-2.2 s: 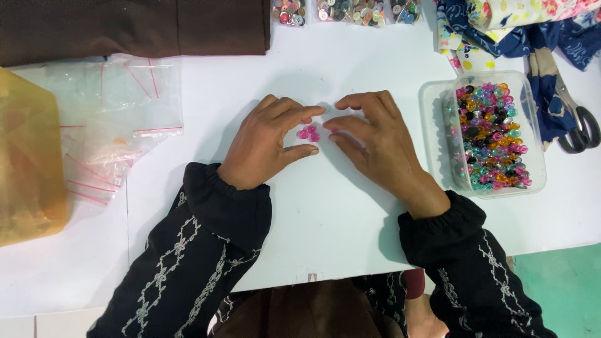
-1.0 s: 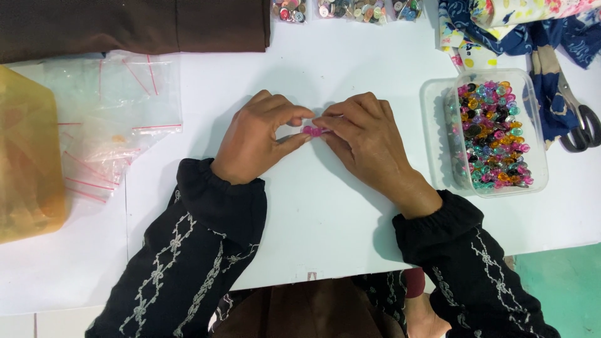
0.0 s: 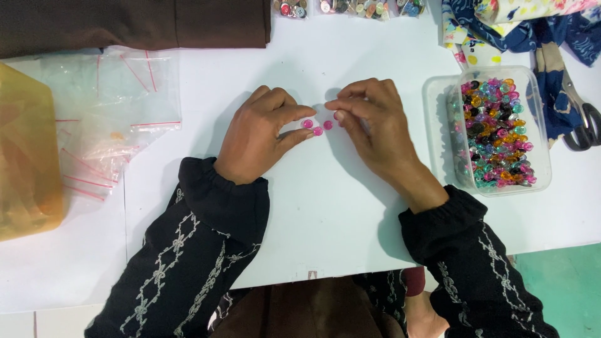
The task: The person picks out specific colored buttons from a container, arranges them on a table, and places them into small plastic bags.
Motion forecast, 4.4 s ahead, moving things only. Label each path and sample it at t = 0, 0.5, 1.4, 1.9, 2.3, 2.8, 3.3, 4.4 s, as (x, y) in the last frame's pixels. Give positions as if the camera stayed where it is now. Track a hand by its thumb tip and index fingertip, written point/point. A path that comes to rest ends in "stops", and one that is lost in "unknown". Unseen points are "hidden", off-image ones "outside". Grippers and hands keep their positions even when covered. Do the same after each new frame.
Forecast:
cluster of pink buttons: (318, 127) (334, 124) (333, 128) stops
left hand: (309, 128)/(313, 117) (324, 132)/(328, 115) (321, 141)/(326, 112) (320, 142)/(323, 119) (319, 146)/(324, 124) (320, 151)/(324, 122) (318, 151)/(323, 126) (463, 215)/(488, 189)
right hand: (340, 110)/(330, 108) (343, 127)/(335, 114) (338, 140)/(333, 116) (337, 144)/(331, 121) (344, 144)/(335, 124) (333, 156)/(329, 124) (350, 143)/(342, 124) (532, 104)/(512, 94)

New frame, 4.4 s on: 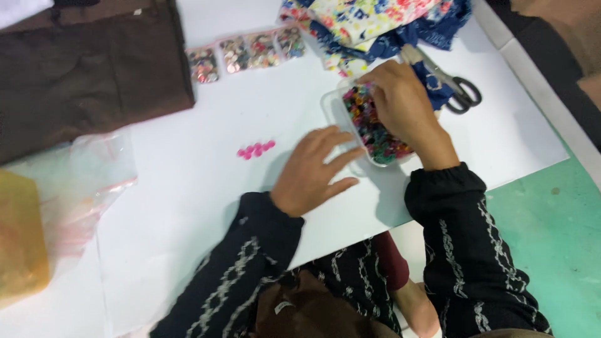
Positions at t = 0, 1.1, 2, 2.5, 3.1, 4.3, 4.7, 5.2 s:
left hand: (360, 177)/(363, 150) (380, 158)/(380, 152) (377, 159)/(376, 156) stops
right hand: (375, 84)/(360, 82) (386, 127)/(369, 112) (385, 145)/(375, 141) (397, 142)/(377, 147) (375, 120)/(361, 101) (378, 111)/(371, 94) (391, 105)/(382, 103) (356, 78)/(356, 78)

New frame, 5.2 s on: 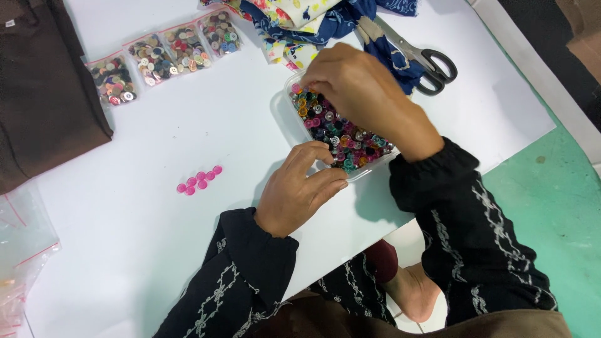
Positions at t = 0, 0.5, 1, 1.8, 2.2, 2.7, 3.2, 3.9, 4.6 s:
right hand: (306, 85)/(306, 85) (323, 94)/(318, 93) (348, 107)/(336, 98) (351, 107)/(344, 101) (362, 111)/(344, 102) (327, 140)/(314, 129) (361, 110)/(350, 101) (327, 125)/(324, 121) (347, 117)/(335, 112)

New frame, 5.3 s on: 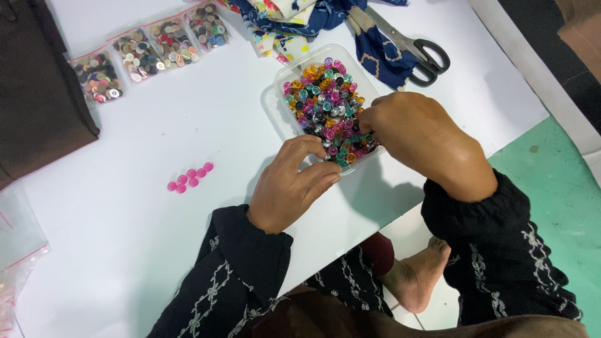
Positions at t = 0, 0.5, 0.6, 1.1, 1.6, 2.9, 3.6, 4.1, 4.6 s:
cluster of pink buttons: (190, 177) (190, 177) (190, 177) (190, 177) (190, 177) (190, 177) (190, 177) (184, 183) (176, 187)
pink translucent button: hidden hidden hidden (359, 103) (357, 100) (160, 193) (168, 193) stops
left hand: (337, 174)/(336, 168) (336, 173)/(335, 167) (336, 172)/(336, 170) (338, 175)/(336, 167) (338, 175)/(337, 169) (96, 201)/(97, 187) (153, 209)/(140, 186) (165, 204)/(153, 183) (171, 203)/(152, 184)
right hand: (391, 127)/(388, 137) (367, 120)/(355, 127) (360, 127)/(351, 126) (358, 109)/(343, 98) (355, 107)/(344, 96) (136, 207)/(124, 210) (190, 204)/(166, 175) (182, 202)/(157, 181) (180, 196)/(160, 183)

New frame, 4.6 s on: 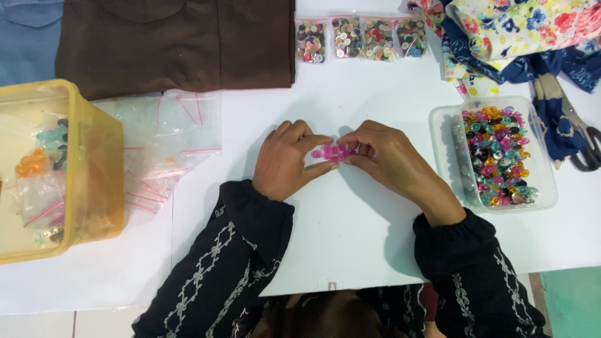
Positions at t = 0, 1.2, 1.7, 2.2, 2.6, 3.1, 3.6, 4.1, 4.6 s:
left hand: (333, 163)/(329, 142) (331, 160)/(329, 140) (329, 162)/(331, 127) (326, 166)/(329, 127) (328, 170)/(331, 126) (327, 173)/(333, 125) (320, 160)/(327, 131) (319, 167)/(321, 136) (222, 164)/(205, 138)
right hand: (348, 161)/(339, 144) (349, 152)/(345, 141) (334, 156)/(334, 141) (338, 157)/(334, 143) (332, 160)/(329, 142) (331, 158)/(325, 146) (341, 164)/(336, 138) (338, 172)/(328, 141) (295, 173)/(275, 145)

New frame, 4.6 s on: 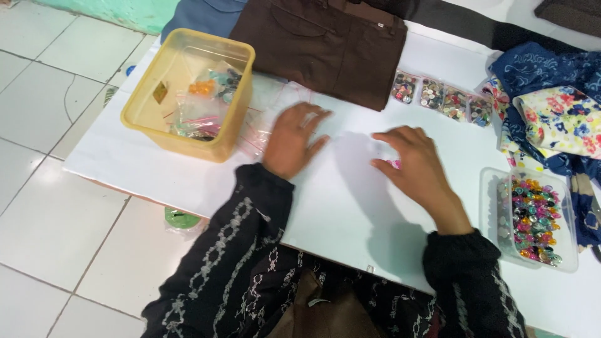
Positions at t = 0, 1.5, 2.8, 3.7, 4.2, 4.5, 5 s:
small clear zip bag: hidden (403, 142) (412, 146) (400, 148) (400, 131) (403, 141) (397, 131)
left hand: (328, 137)/(330, 113) (405, 132)/(404, 131) (410, 150)/(406, 145) (404, 161)/(416, 134) (405, 149)/(416, 109) (410, 149)/(418, 133) (400, 139)/(405, 119)
right hand: (378, 164)/(373, 138) (413, 154)/(407, 149) (415, 154)/(421, 143) (409, 159)/(409, 145) (413, 157)/(418, 132) (395, 165)/(397, 141) (417, 159)/(428, 130)

